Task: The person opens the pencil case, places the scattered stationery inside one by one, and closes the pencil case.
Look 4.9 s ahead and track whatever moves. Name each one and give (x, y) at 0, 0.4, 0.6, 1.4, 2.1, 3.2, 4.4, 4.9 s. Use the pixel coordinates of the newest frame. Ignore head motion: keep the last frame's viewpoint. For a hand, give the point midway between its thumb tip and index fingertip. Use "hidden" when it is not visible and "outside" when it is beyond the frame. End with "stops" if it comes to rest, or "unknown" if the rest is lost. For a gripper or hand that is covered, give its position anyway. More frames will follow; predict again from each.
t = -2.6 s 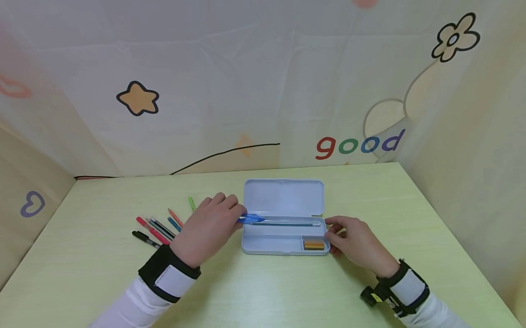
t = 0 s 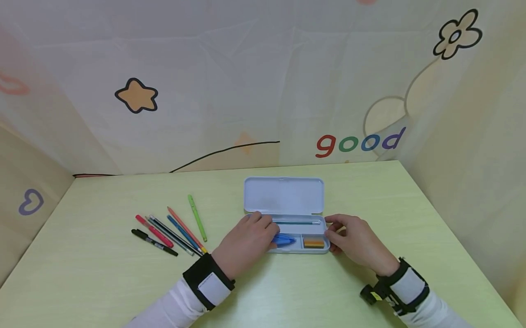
left hand: (278, 235) (280, 236) (281, 237) (279, 236) (275, 233) (204, 219) (163, 236) (162, 238)

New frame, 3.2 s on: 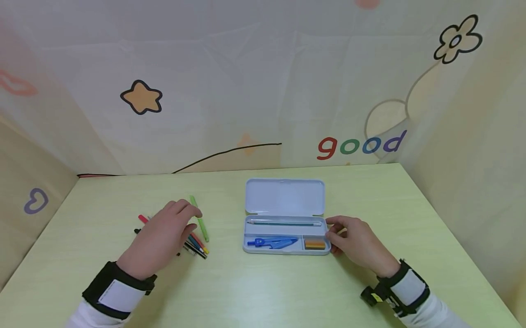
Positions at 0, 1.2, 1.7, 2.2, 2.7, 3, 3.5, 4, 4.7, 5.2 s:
black marker pen: (157, 242) (157, 242) (157, 244) (155, 244) (159, 242) (164, 240) (173, 235) (183, 230) (195, 221) (205, 217)
left hand: (206, 219) (165, 235) (164, 238) (162, 239) (165, 237) (170, 235) (177, 234) (184, 229) (196, 222) (205, 217)

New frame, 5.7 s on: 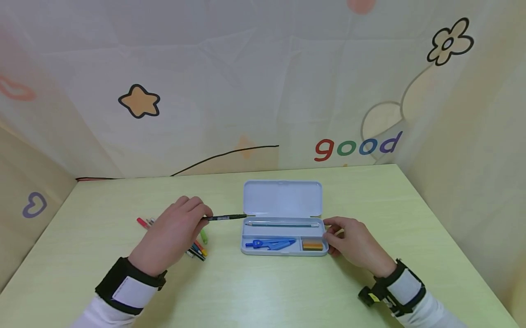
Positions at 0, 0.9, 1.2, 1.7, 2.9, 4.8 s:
black marker pen: (217, 218) (241, 212) (247, 212) (258, 212) (278, 216) (288, 225)
left hand: (217, 218) (238, 213) (244, 212) (254, 212) (273, 214) (284, 221)

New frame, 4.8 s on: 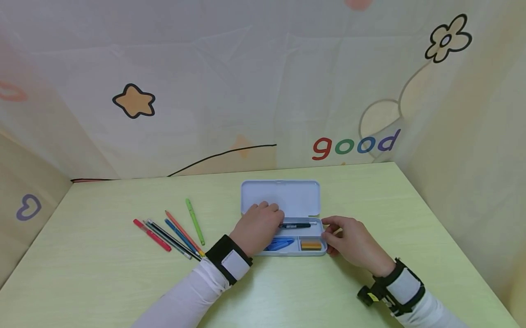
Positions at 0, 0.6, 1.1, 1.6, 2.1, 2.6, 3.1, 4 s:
left hand: (282, 221) (281, 222) (272, 219) (250, 214) (220, 211) (186, 218) (167, 227) (166, 234)

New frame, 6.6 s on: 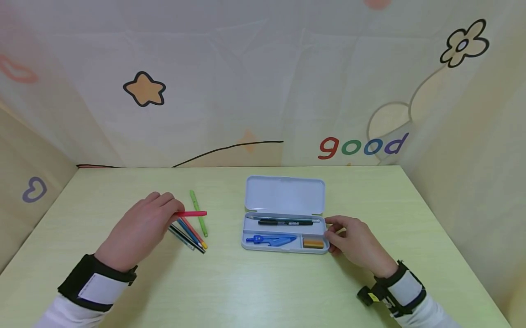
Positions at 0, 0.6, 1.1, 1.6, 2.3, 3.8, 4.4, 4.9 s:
red felt-tip pen: (184, 214) (203, 212) (222, 212) (239, 212) (259, 211) (282, 215) (291, 220) (296, 222)
left hand: (191, 214) (208, 212) (226, 212) (241, 212) (258, 211) (281, 213) (289, 216) (293, 219)

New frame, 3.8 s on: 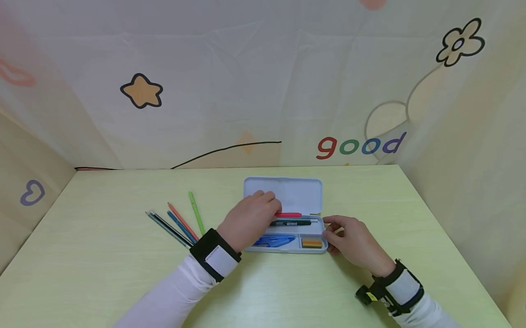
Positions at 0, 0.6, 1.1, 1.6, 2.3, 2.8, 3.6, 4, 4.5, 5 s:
red felt-tip pen: (280, 215) (290, 220) (295, 222) (295, 225) (294, 227) (291, 227) (285, 227) stops
left hand: (279, 213) (287, 217) (292, 219) (293, 222) (293, 222) (293, 222) (288, 220) (279, 219) (262, 217) (237, 214)

